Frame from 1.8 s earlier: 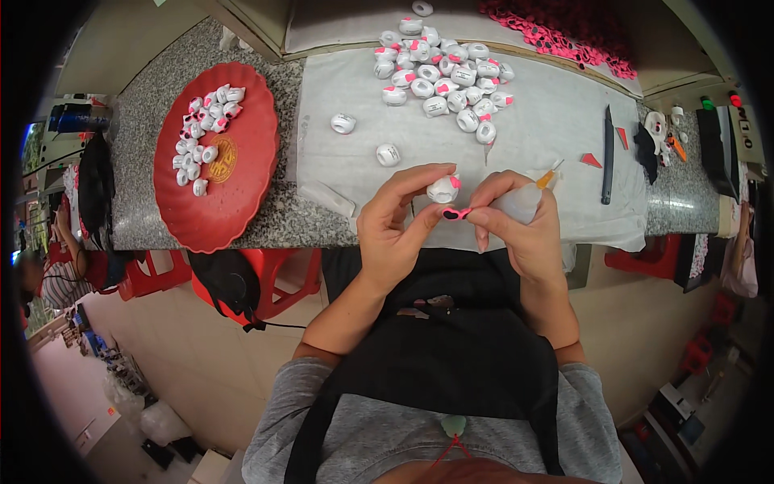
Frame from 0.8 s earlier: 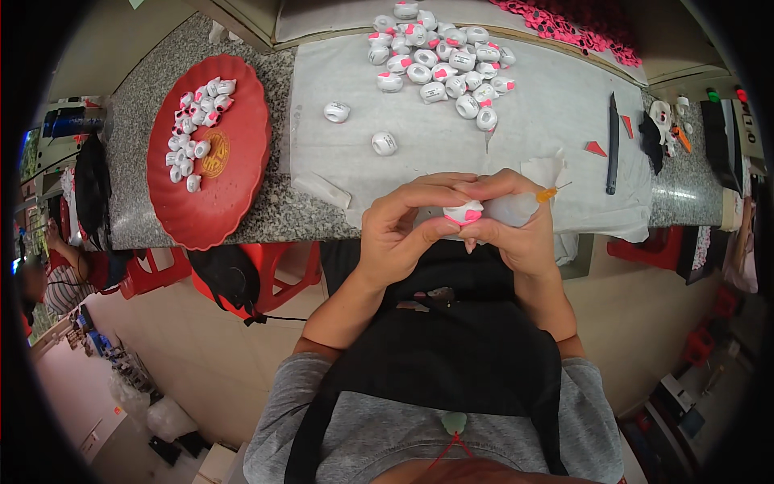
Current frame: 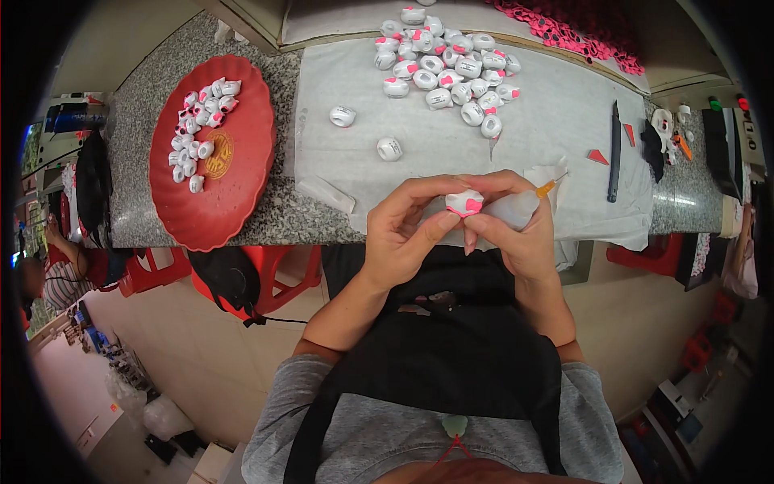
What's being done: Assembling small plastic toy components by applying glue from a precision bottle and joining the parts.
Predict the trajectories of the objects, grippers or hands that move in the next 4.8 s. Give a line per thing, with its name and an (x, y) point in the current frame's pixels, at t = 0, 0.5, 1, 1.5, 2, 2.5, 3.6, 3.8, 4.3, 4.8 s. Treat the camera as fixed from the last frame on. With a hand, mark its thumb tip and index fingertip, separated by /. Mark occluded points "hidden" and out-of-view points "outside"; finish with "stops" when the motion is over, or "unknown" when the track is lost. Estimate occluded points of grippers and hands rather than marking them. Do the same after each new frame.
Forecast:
translucent glue bottle with orange needle tip: (516, 208) (515, 205) (518, 196) (576, 196) (568, 188) (593, 190) (534, 258) (542, 257) (536, 259) (529, 262)
white toy cat head with pink bow: (464, 202) (464, 201) (382, 156) (392, 147) stops
white toy cat head with pink bow: (491, 126) (491, 126) (491, 126) (491, 126) (472, 144) (447, 167) (448, 176) stops
left hand: (451, 218)/(456, 187) (453, 219)/(457, 186) (388, 170)/(383, 147) (484, 142)/(485, 113) (495, 147)/(505, 127) (448, 186)/(441, 151) (449, 199)/(436, 151) (449, 200)/(437, 152) (452, 203)/(442, 156) (452, 205)/(451, 162)
right hand: (471, 217)/(464, 180) (470, 220)/(465, 187) (479, 206)/(474, 166) (547, 192)/(549, 155) (570, 198)/(570, 168) (592, 204)/(599, 175) (491, 281)/(551, 252) (495, 278)/(555, 253) (492, 281)/(547, 256) (493, 279)/(548, 253)

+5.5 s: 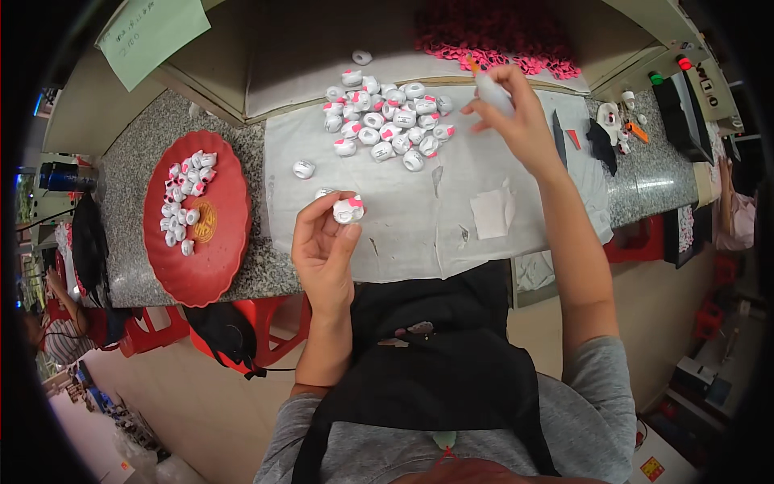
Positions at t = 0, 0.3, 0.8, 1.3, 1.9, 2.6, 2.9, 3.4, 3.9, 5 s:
translucent glue bottle with orange needle tip: (492, 92) (467, 41) (493, 57) (490, 214) (479, 231) (458, 241) (464, 242) (467, 244) (467, 241) (503, 217)
white toy cat head with pink bow: (348, 209) (360, 211) (364, 209) (383, 214) (413, 224) (412, 236) (422, 248) (424, 251) (423, 238) (332, 197)
tiny pink and black toy sunglasses: hidden hidden hidden (449, 216) (421, 242) (413, 246) (420, 257) (425, 259) (420, 248) hidden
left hand: (357, 226)/(334, 194) (368, 227)/(346, 196) (371, 227)/(351, 193) (385, 233)/(368, 198) (409, 239)/(404, 214) (406, 251)/(405, 223) (412, 260)/(414, 236) (414, 259)/(417, 242) (412, 254)/(414, 226) (348, 194)/(340, 179)
right hand: (476, 103)/(480, 83) (458, 48)/(473, 45) (464, 65)/(463, 60) (451, 220)/(456, 202) (436, 246)/(443, 234) (419, 257)/(421, 226) (424, 262)/(423, 234) (425, 265)/(428, 239) (429, 252)/(424, 226) (470, 215)/(466, 188)

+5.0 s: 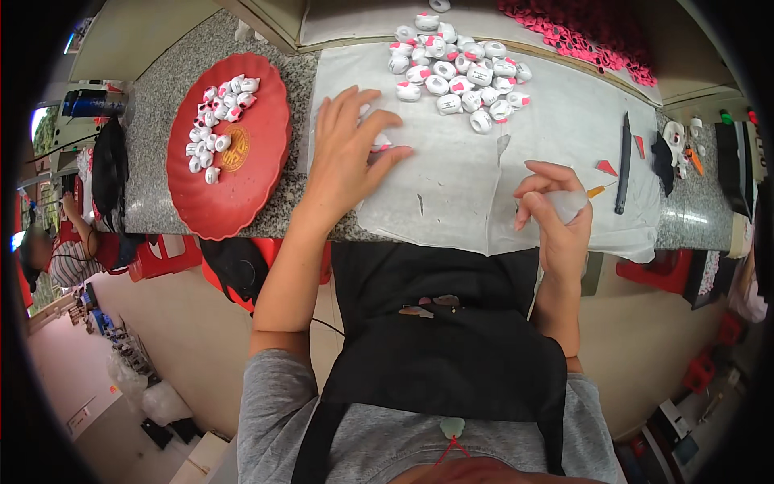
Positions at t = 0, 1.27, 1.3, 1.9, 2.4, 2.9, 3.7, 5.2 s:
translucent glue bottle with orange needle tip: (564, 206) (551, 266) (546, 270) (525, 277) (534, 277) (531, 278) (536, 273) (542, 185)
white toy cat head with pink bow: (380, 143) (365, 138) stops
white toy cat head with pink bow: (409, 91) (454, 185) (456, 182) (457, 187) (460, 189) (463, 191) (465, 190) (450, 172)
left hand: (400, 142)/(394, 125) (451, 201)/(441, 155) (452, 202)/(440, 156) (456, 209)/(444, 164) (458, 210)/(447, 165) (462, 214)/(454, 168) (464, 213)/(458, 170) (449, 192)/(443, 156)
right hand: (530, 194)/(530, 165) (521, 280)/(580, 252) (513, 284)/(574, 257) (481, 298)/(537, 274) (492, 295)/(552, 277) (494, 295)/(550, 274) (490, 288)/(550, 268) (500, 191)/(507, 181)

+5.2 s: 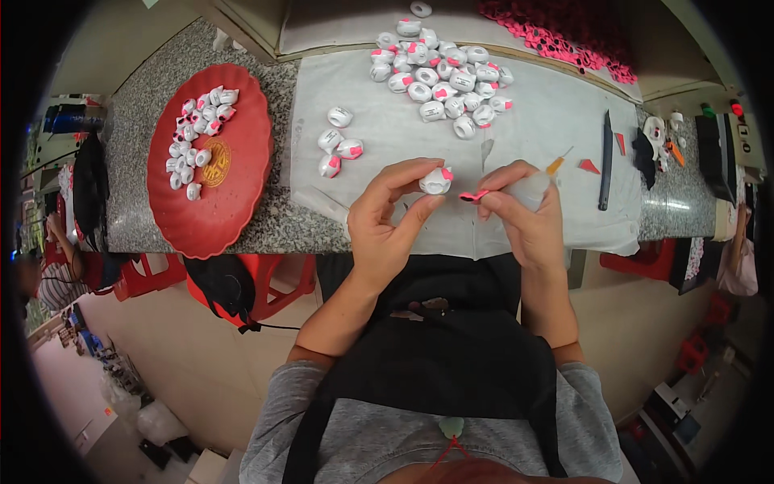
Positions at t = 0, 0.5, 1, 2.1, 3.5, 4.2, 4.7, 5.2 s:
translucent glue bottle with orange needle tip: (530, 190) (524, 211) (511, 217) (508, 220) (519, 233) (572, 220) (517, 229) (514, 225)
white toy cat head with pink bow: (437, 180) (464, 200) (456, 205) (463, 214) (451, 201) (466, 203) (473, 215) (469, 213)
tiny pink and black toy sunglasses: (473, 195) (465, 210) (457, 217) (461, 226) hidden (468, 215) (470, 225) (466, 224)
small white tissue: hidden hidden hidden hidden (468, 219) (532, 182) (533, 175) (533, 175)
left hand: (437, 201)/(430, 165) (454, 214)/(460, 189) (449, 223)/(451, 192) (456, 230)/(461, 203) (450, 215)/(441, 191) (462, 218)/(460, 188) (465, 228)/(463, 200) (462, 226)/(459, 201)
right hand: (488, 198)/(495, 187) (481, 217)/(490, 208) (469, 231)/(476, 188) (469, 228)/(465, 196) (484, 220)/(490, 212) (540, 208)/(546, 176) (483, 227)/(476, 196) (479, 225)/(473, 198)

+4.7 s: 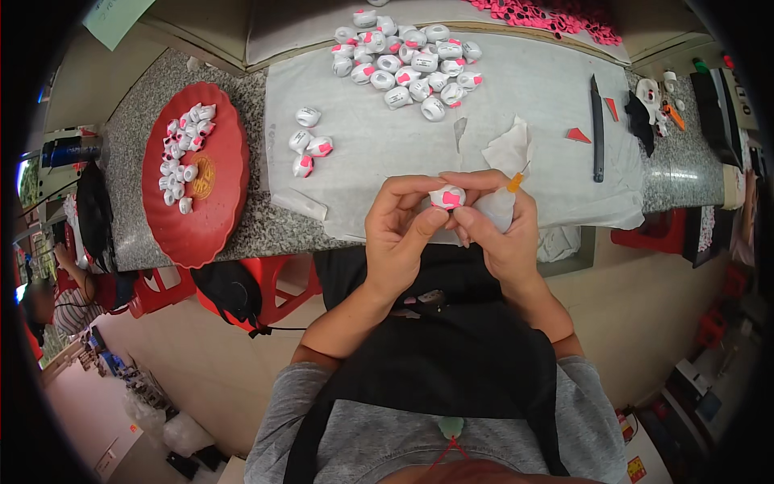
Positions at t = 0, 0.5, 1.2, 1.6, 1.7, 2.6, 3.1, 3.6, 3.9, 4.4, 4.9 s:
translucent glue bottle with orange needle tip: (496, 208) (493, 204) (534, 180) (532, 204) (520, 200) (495, 203) (469, 235) (529, 206) (503, 219) (478, 230) (576, 191)
white toy cat head with pink bow: (446, 197) (443, 196) (424, 186) (422, 187) (419, 188) (415, 188) (415, 193) (413, 190) (414, 192) stops
small white tissue: (508, 149) (508, 149) (506, 151) (471, 185) (464, 188) (450, 195) (438, 191) (470, 196) (455, 196) (441, 192) (528, 158)
left hand: (439, 212)/(435, 183) (436, 210)/(431, 185) (431, 203)/(417, 170) (428, 203)/(426, 173) (427, 201)/(424, 172) (428, 201)/(425, 173) (422, 210)/(426, 176) (425, 203)/(424, 177) (427, 205)/(426, 178) (425, 211)/(427, 176) (430, 202)/(432, 181)
right hand: (458, 210)/(449, 178) (455, 208)/(446, 180) (514, 179)/(517, 158) (497, 191)/(502, 185) (483, 198)/(485, 187) (456, 205)/(455, 191) (442, 211)/(440, 195) (483, 198)/(482, 191) (471, 203)/(466, 193) (470, 205)/(459, 191) (550, 167)/(561, 150)

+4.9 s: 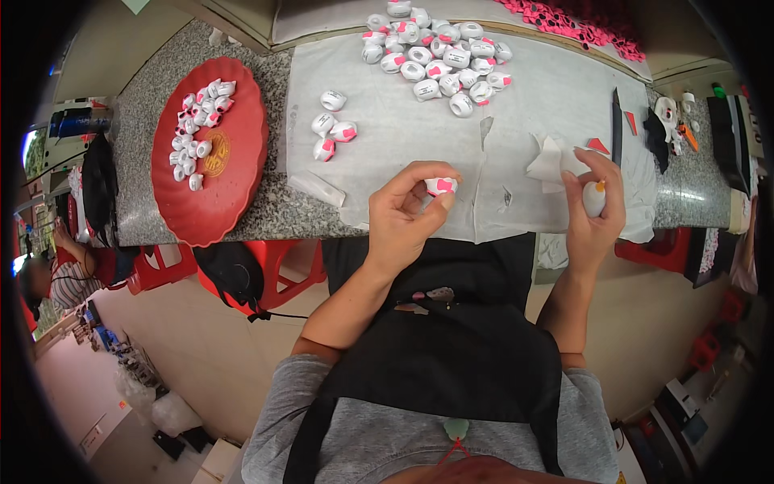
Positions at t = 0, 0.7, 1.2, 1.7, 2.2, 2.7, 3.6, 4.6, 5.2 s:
translucent glue bottle with orange needle tip: (593, 198) (616, 441) (611, 455) (627, 443) (550, 205) (554, 238) (524, 237) stops
white toy cat head with pink bow: (440, 186) (382, 151) (376, 139) (368, 135) (360, 132) stops
white toy cat head with pink bow: (461, 105) (461, 105) (461, 105) (452, 123) (439, 147) (449, 163) (453, 163) (456, 165) (461, 169)
left hand: (449, 198)/(453, 176) (401, 163)/(389, 131) (377, 144)/(380, 127) (450, 112)/(467, 102) (438, 160)/(431, 130) (447, 183)/(438, 144) (448, 184)/(443, 144) (454, 186)/(446, 146) (461, 189)/(457, 152)
right hand: (569, 173)/(581, 157) outside outside outside (550, 219)/(551, 177) (517, 263)/(575, 223) (483, 254)/(542, 226) (489, 258)/(546, 228) (483, 252)/(540, 223)

